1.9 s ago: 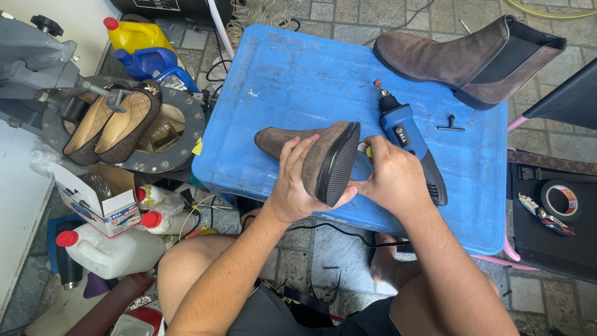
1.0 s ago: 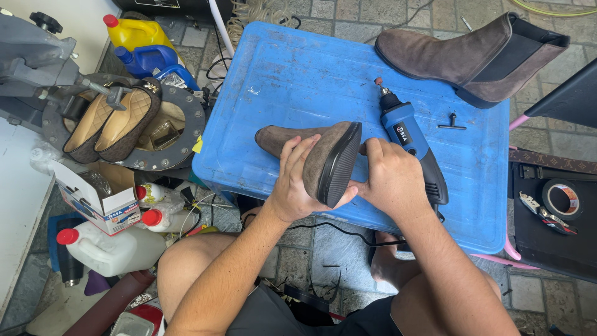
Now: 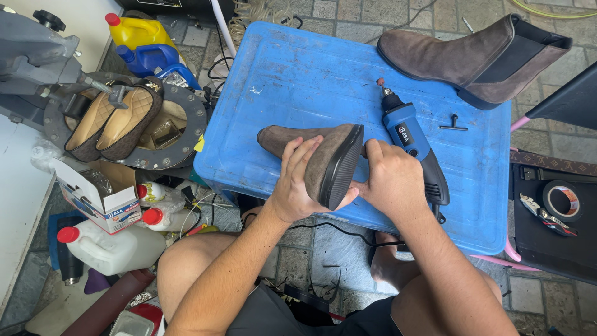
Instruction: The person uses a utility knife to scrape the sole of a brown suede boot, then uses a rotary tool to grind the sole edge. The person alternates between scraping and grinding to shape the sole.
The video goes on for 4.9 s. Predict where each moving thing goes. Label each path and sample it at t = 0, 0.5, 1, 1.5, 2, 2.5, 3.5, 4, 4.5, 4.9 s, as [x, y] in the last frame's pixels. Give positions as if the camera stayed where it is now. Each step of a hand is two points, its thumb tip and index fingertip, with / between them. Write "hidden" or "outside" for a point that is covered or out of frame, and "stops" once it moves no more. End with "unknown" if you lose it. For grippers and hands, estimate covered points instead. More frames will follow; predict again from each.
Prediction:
utility knife blade with yellow grip: hidden hidden hidden hidden hidden hidden hidden hidden [373, 158] [359, 162]
left hand: [358, 191]/[332, 157] [355, 194]/[321, 155] [353, 197]/[317, 151] [354, 196]/[317, 152] [354, 197]/[317, 153] [353, 197]/[317, 152] [352, 197]/[317, 154] [353, 194]/[317, 157] [353, 191]/[335, 157] [350, 192]/[336, 160]

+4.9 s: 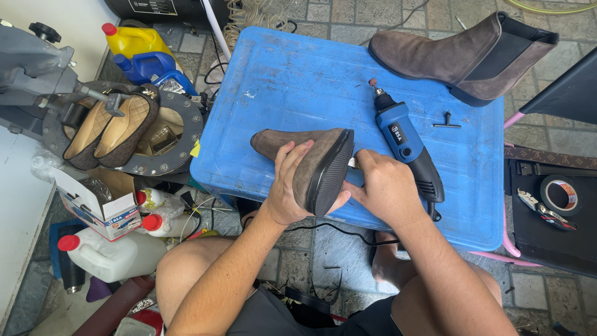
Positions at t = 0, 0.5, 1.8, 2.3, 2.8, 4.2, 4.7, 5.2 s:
brown suede boot: [308, 161] [309, 164] [291, 149] [300, 118] [305, 136] [331, 158] [335, 159] [337, 160]
utility knife blade with yellow grip: [354, 163] [353, 166] [365, 172] [370, 171] [396, 172] [370, 200] [373, 191] [375, 196]
left hand: [347, 194]/[332, 163] [347, 197]/[334, 168] [298, 191]/[305, 172] [317, 162]/[296, 152] [292, 123]/[206, 97] [350, 160]/[365, 108] [354, 161]/[369, 114] [356, 158]/[373, 116]
right hand: [341, 183]/[362, 166] [338, 185]/[362, 168] [338, 176]/[346, 152] [346, 176]/[353, 148] [377, 174]/[379, 141] [365, 189]/[352, 189] [362, 199]/[357, 189] [366, 189]/[360, 191]

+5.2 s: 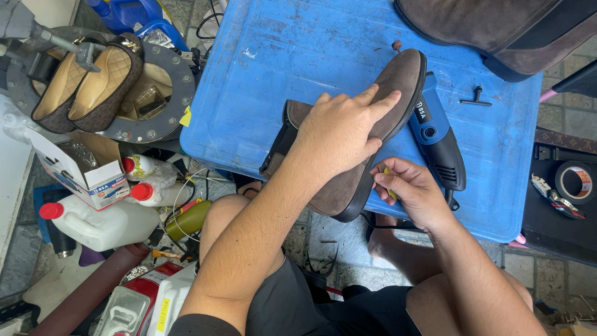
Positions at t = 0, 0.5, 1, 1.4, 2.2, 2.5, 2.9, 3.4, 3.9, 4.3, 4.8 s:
brown suede boot: [351, 142] [353, 138] [348, 136] [346, 136] stops
utility knife blade with yellow grip: [388, 183] [382, 173] [385, 172] [384, 171] [384, 171] [381, 170] stops
left hand: [372, 141]/[398, 92] [377, 141]/[398, 90] [372, 142]/[391, 89] stops
right hand: [379, 176]/[372, 176] [385, 173]/[376, 163] [379, 172]/[371, 162] [378, 173]/[369, 162] [379, 172]/[370, 161] [375, 171]/[366, 160] [378, 171]/[368, 160] [377, 172]/[367, 162] [377, 172]/[368, 162] [372, 172]/[364, 162] [371, 172]/[362, 162]

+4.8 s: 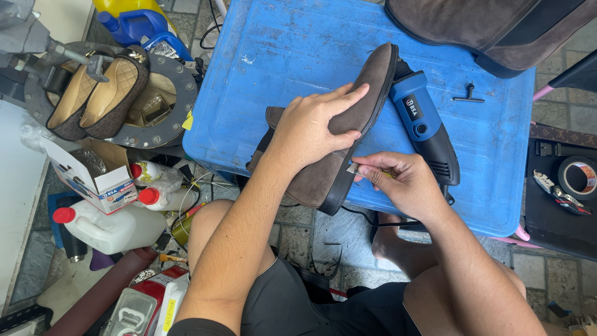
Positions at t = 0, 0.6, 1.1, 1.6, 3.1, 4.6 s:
utility knife blade with yellow grip: [368, 171] [369, 173] [368, 173] [364, 173] [356, 177] [374, 172]
left hand: [359, 137]/[369, 85] [360, 137]/[368, 83] [357, 137]/[365, 84] [356, 137]/[364, 86] [355, 138]/[362, 88] [357, 132]/[337, 81]
right hand: [362, 172]/[353, 162] [365, 175]/[356, 165] [364, 175]/[355, 165] [360, 175]/[353, 165] [362, 178]/[364, 177] [347, 180]/[349, 167]

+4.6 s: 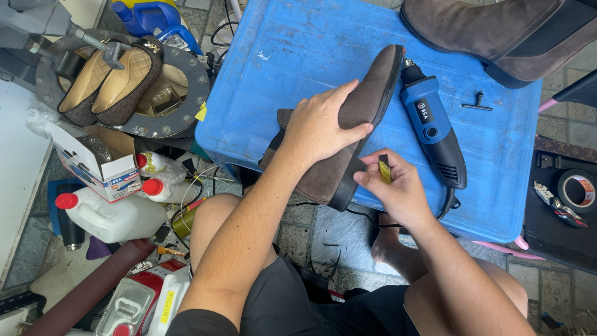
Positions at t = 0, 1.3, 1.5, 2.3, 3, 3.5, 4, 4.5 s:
brown suede boot: [340, 133] [326, 154] [334, 165] [342, 182] [345, 198] stops
utility knife blade with yellow grip: [384, 170] [414, 158] [413, 151] [407, 170] [394, 152] [399, 152] [382, 172] [380, 174]
left hand: [371, 130]/[355, 79] [304, 177]/[331, 154] [315, 189]/[353, 186] [376, 171]/[380, 116] [358, 134]/[354, 118] [356, 134]/[355, 118] [353, 135]/[352, 119] [351, 137]/[337, 120]
right hand: [357, 177]/[360, 164] [387, 163]/[401, 119] [392, 170]/[393, 127] [389, 166]/[382, 143] [374, 152]/[373, 155] [396, 159]/[392, 154] [375, 180]/[382, 172] [372, 182]/[378, 171]

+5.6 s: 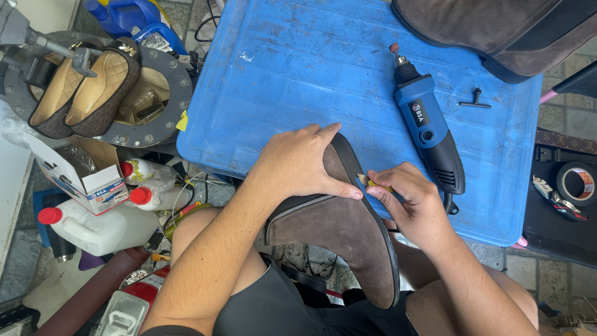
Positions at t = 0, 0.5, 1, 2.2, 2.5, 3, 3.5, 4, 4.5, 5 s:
utility knife blade with yellow grip: [374, 185] [373, 185] [378, 191] [374, 186] [372, 184] [369, 182] [368, 181] [367, 180] stops

